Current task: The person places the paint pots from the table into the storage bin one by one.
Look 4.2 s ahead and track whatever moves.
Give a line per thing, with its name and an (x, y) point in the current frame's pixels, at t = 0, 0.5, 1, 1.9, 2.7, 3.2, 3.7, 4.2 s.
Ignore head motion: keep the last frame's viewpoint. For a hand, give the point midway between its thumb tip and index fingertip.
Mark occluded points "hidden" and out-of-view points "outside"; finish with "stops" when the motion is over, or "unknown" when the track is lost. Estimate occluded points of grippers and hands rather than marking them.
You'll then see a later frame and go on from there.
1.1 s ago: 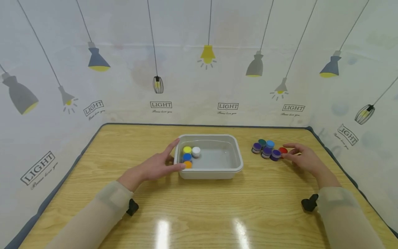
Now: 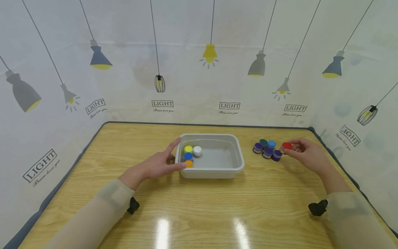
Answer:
red-lidded paint pot: (286, 147) (260, 145) (231, 146) (201, 150) (198, 158) stops
right hand: (280, 146) (257, 146) (231, 147) (201, 150) (199, 156) (199, 156) (199, 156) (201, 146)

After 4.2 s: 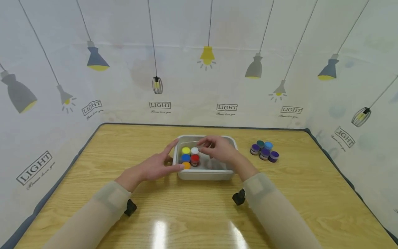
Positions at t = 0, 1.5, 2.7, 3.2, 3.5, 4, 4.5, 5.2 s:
purple-lidded paint pot: (274, 156) (274, 156) (275, 156) (272, 150) (262, 148) (239, 149) (213, 154) (196, 163)
right hand: (198, 147) (275, 152) (271, 153) (268, 149) (258, 147) (237, 148) (213, 153) (196, 161)

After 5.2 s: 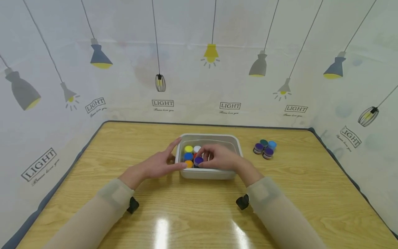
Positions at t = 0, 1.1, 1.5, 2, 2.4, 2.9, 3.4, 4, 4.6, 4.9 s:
right hand: (198, 159) (199, 162) (199, 162) (199, 162) (202, 153) (235, 143) (261, 148) (265, 150) (264, 151) (260, 150)

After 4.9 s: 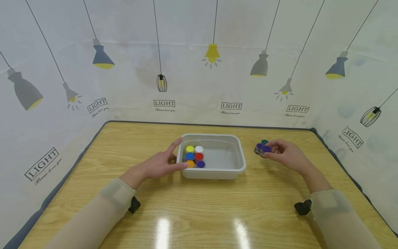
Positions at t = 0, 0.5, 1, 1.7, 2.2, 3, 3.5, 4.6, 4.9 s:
purple-lidded paint pot: (266, 151) (247, 145) (223, 144) (211, 145) (209, 151) stops
right hand: (261, 150) (244, 145) (222, 144) (210, 146) (208, 151) (209, 150) (209, 145) (261, 144) (274, 145)

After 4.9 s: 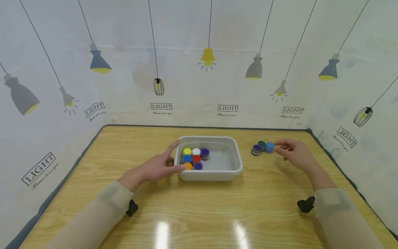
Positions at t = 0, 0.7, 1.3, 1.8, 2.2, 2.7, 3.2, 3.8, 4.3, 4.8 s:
light blue paint pot: (269, 147) (269, 147) (270, 148) (267, 148) (252, 146) (227, 147) (210, 149) (206, 154) (206, 159) (205, 161)
right hand: (270, 146) (266, 144) (267, 146) (264, 147) (249, 145) (226, 147) (210, 148) (206, 153) (206, 158) (207, 158)

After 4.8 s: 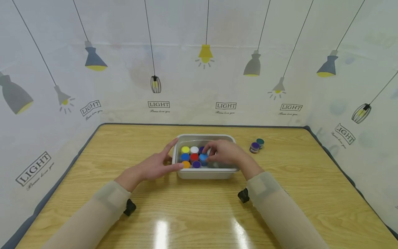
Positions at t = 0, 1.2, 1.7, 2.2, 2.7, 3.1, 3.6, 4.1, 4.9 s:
dark green paint pot: (260, 142) (260, 142) (260, 142) (260, 142) (260, 142) (265, 143) (265, 143) (243, 144) (206, 156)
right hand: (205, 156) (215, 137) (245, 135) (258, 137) (257, 140) (262, 141) (261, 142) (241, 144) (208, 155)

